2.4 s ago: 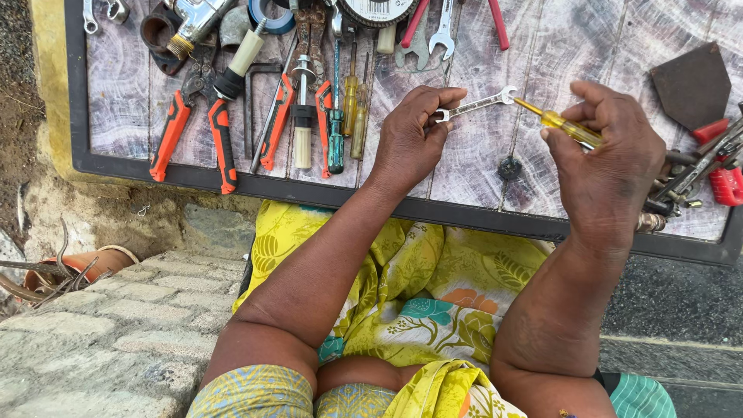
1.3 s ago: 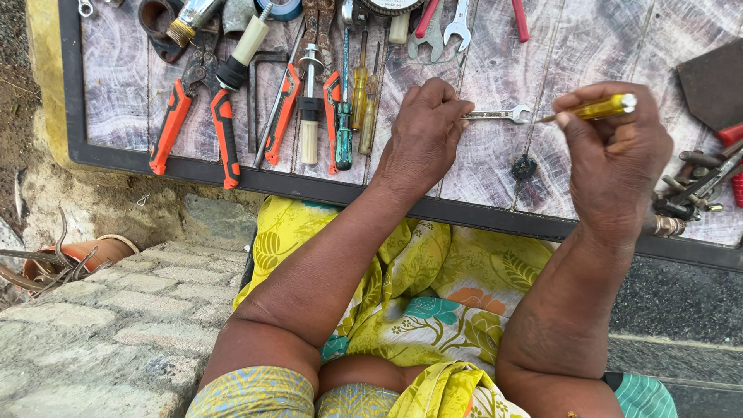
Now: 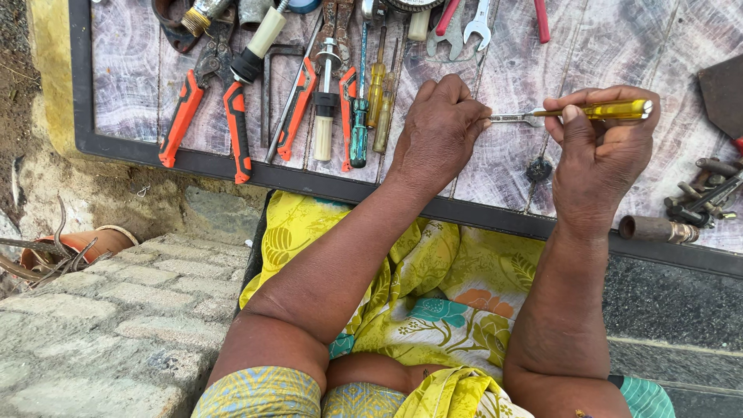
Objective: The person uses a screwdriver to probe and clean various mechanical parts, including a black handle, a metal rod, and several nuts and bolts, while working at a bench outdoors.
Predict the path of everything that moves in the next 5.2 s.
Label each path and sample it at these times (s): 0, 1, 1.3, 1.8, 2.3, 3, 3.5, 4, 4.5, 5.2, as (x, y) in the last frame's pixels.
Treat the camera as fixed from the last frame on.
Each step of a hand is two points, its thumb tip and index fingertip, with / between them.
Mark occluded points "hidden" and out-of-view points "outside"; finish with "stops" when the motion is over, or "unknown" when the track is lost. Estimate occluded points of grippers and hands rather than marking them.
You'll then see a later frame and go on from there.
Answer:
yellow tester screwdriver: (594, 111) (598, 114) (598, 115) (600, 116) (597, 115) (583, 115) (552, 114) (553, 114) (553, 115) (633, 105)
small silver wrench: (503, 118) (502, 118) (504, 117) (506, 116) (504, 117) (494, 117) (489, 114) (488, 112) (486, 111) (489, 85)
left hand: (485, 126)/(483, 114) (487, 127)/(484, 113) (487, 125)/(486, 112) (487, 123)/(484, 111) (486, 126)/(485, 112) (463, 124)/(479, 93) (464, 122)/(476, 96) (466, 119)/(475, 92) (468, 120)/(478, 96) (473, 114)/(466, 104)
right hand: (568, 101)/(596, 93) (574, 106)/(606, 96) (583, 103)/(604, 97) (585, 103)/(607, 100) (584, 103)/(599, 98) (566, 103)/(584, 99) (538, 106)/(560, 101) (539, 104)/(566, 96) (536, 101)/(563, 94) (607, 89)/(637, 90)

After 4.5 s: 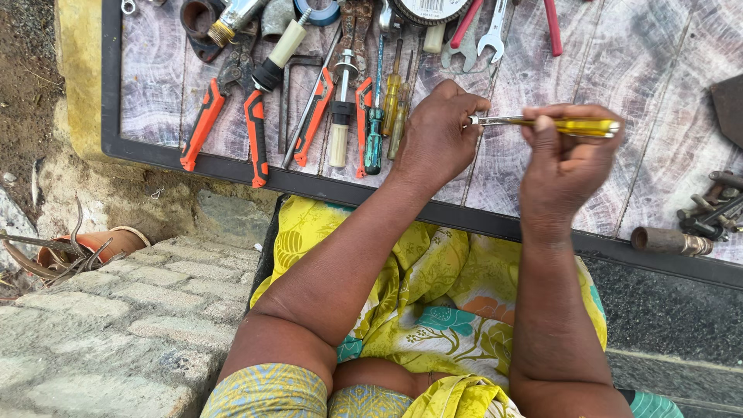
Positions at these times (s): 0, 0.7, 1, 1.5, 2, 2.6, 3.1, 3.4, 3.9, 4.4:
yellow tester screwdriver: (562, 125) (640, 117) (581, 118) (603, 118) (625, 118) (624, 111) (621, 114) (625, 106) (637, 104) (632, 102)
small silver wrench: (496, 121) (501, 95) (491, 80) (519, 101) (524, 104) outside outside stops
left hand: (478, 129)/(488, 106) (483, 124)/(476, 113) (474, 126)/(467, 105) (501, 133)/(504, 103) (491, 118)/(499, 101) outside (303, 63)/(298, 28) (290, 224)/(289, 222) (319, 131)/(320, 124) (330, 129)/(327, 114)
right hand: (545, 112)/(571, 105) (615, 101)/(644, 103) (561, 108)/(589, 105) (579, 95)/(606, 100) (606, 95)/(628, 97) (601, 99)/(631, 99) (599, 101)/(627, 100) (609, 89)/(638, 89) (616, 91)/(645, 94) (614, 84)/(643, 86)

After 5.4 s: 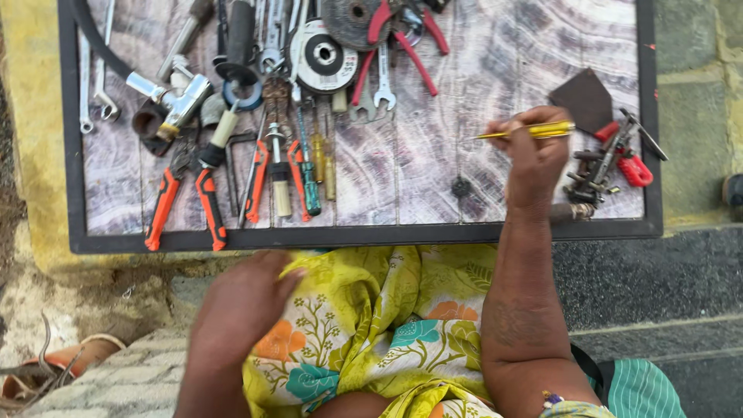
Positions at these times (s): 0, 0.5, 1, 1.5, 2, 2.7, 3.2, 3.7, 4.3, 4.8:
yellow tester screwdriver: (529, 131) (690, 159) (622, 129) (575, 109) (475, 137) (494, 132) (512, 118) (485, 123) (484, 123) (529, 111)
flat metal washer: hidden hidden hidden hidden (455, 127) (438, 129) (442, 134) (439, 137) (440, 140) (367, 153)
red-handled scraper: (597, 121) (597, 121) (589, 108) (524, 94) (515, 90) stops
thin metal pin: hidden (450, 166) (428, 146) (424, 144) hidden hidden hidden hidden hidden hidden
left hand: (302, 274)/(287, 262) (467, 176)/(472, 148) (444, 150)/(448, 129) (441, 147)/(443, 127) (435, 135)/(442, 115) (441, 145)/(441, 115) (439, 146)/(442, 119) (440, 150)/(438, 125) (444, 153)/(438, 131) (379, 159)/(384, 148)
right hand: (511, 122)/(519, 116) (662, 136)/(674, 141) (610, 135)/(615, 123) (560, 102)/(568, 88) (461, 124)/(466, 115) (491, 110)/(484, 118) (511, 107)/(516, 103) (474, 115)/(491, 112) (473, 113)/(489, 111) (525, 94)/(539, 97)

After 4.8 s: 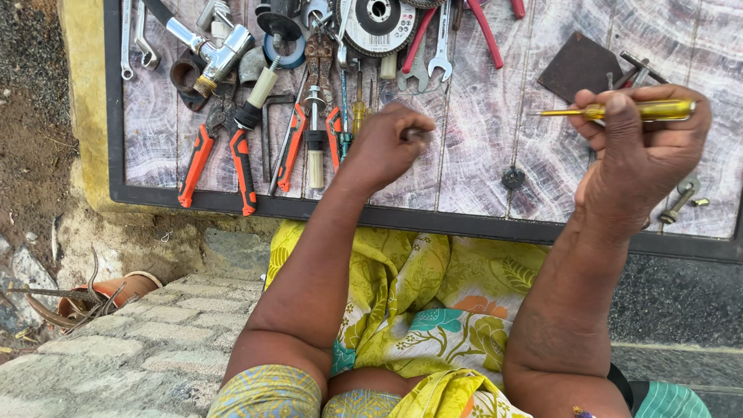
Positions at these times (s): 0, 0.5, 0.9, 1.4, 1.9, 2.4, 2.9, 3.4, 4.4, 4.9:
yellow tester screwdriver: (621, 111) (693, 125) (739, 129) (702, 121) (648, 115) (614, 113) (612, 106) (586, 115) (614, 65) (603, 58)
dark tapered metal rod: (618, 118) (618, 118) (618, 118) (618, 118) (618, 118) (529, 181) (532, 142) (516, 94) (498, 40) (505, 82)
left hand: (425, 143)/(433, 131) (410, 150)/(409, 113) (515, 170)/(524, 155) (527, 169)/(532, 139) (530, 164)/(534, 117) (539, 197)/(527, 158) (516, 160)/(512, 141) (487, 109)/(491, 100) (512, 56)/outside (487, 60)/(492, 21)
right hand: (621, 89)/(639, 94) (687, 99)/(703, 110) (734, 101)/outside (708, 94)/(729, 104) (647, 94)/(666, 98) (604, 95)/(624, 93) (603, 92)/(627, 93) (574, 109)/(597, 107) (594, 52)/(652, 29) (603, 43)/(640, 28)

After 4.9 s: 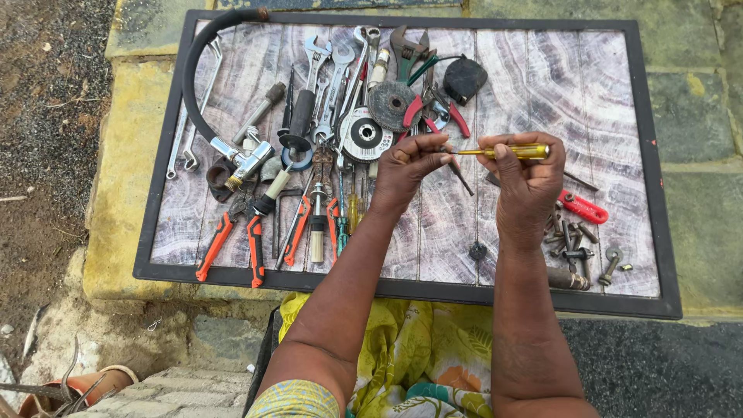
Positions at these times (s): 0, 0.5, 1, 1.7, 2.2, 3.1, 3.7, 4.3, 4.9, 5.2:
yellow tester screwdriver: (505, 152) (507, 150) (510, 168) (534, 199) (544, 184) (532, 166) (585, 145) (595, 183) (572, 193) (572, 188)
dark tapered metal rod: (456, 172) (460, 170) (458, 191) (466, 211) (468, 207) (463, 178) hidden hidden (379, 176) (378, 175)
red-handled scraper: (562, 195) (562, 195) (562, 195) (562, 195) (562, 195) (562, 195) (562, 195) (562, 195) (532, 170) (525, 168)
left hand: (443, 159)/(443, 137) (442, 156)/(444, 140) (441, 164)/(447, 149) (457, 192)/(462, 175) (458, 181)/(467, 168) (451, 151)/(468, 134) (401, 204)/(417, 203) (401, 199)/(422, 194) (429, 206)/(432, 182) (435, 206)/(440, 180)
right hand: (503, 144)/(520, 137) (504, 139)/(523, 134) (504, 163)/(518, 154) (516, 202)/(548, 192) (518, 189)/(545, 176) (517, 159)/(544, 156) (574, 139)/(590, 135) (585, 186)/(594, 190) (564, 210)/(570, 190) (555, 208)/(566, 188)

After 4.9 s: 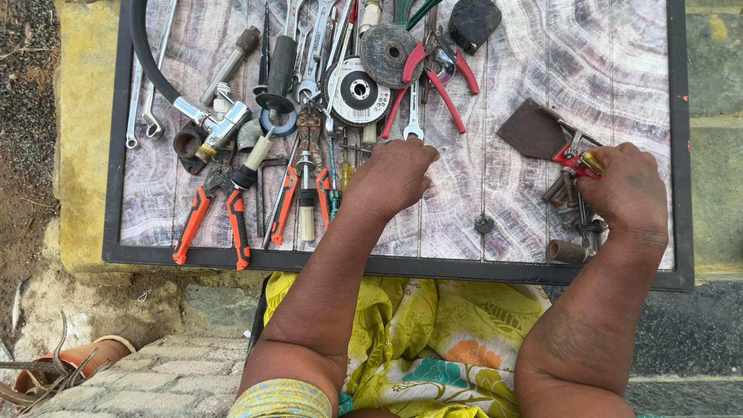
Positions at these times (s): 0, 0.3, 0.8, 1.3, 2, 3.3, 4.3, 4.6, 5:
yellow tester screwdriver: (592, 163) (594, 159) (526, 174) (606, 165) (588, 138) (550, 125) (528, 139) (482, 144) (534, 135)
red-handled scraper: (557, 146) (545, 144) (454, 131) (456, 144) (431, 143) (306, 113) stops
rusty hex bolt: hidden hidden hidden hidden (474, 168) (474, 168) (462, 149) (460, 148) hidden
left hand: (428, 185)/(432, 155) (436, 186)/(442, 153) (441, 103)/(458, 95) (438, 97)/(478, 79) (458, 149)/(430, 95) (438, 132)/(433, 108) (457, 166)/(446, 152) (461, 171)/(442, 156) (466, 173)/(439, 164)
right hand: (580, 183)/(589, 159) (573, 182)/(586, 157) (504, 187)/(512, 170) (612, 166)/(618, 155) (571, 133)/(576, 131) (527, 124)/(540, 110) (513, 136)/(518, 127) (466, 151)/(478, 139) (517, 135)/(531, 125)

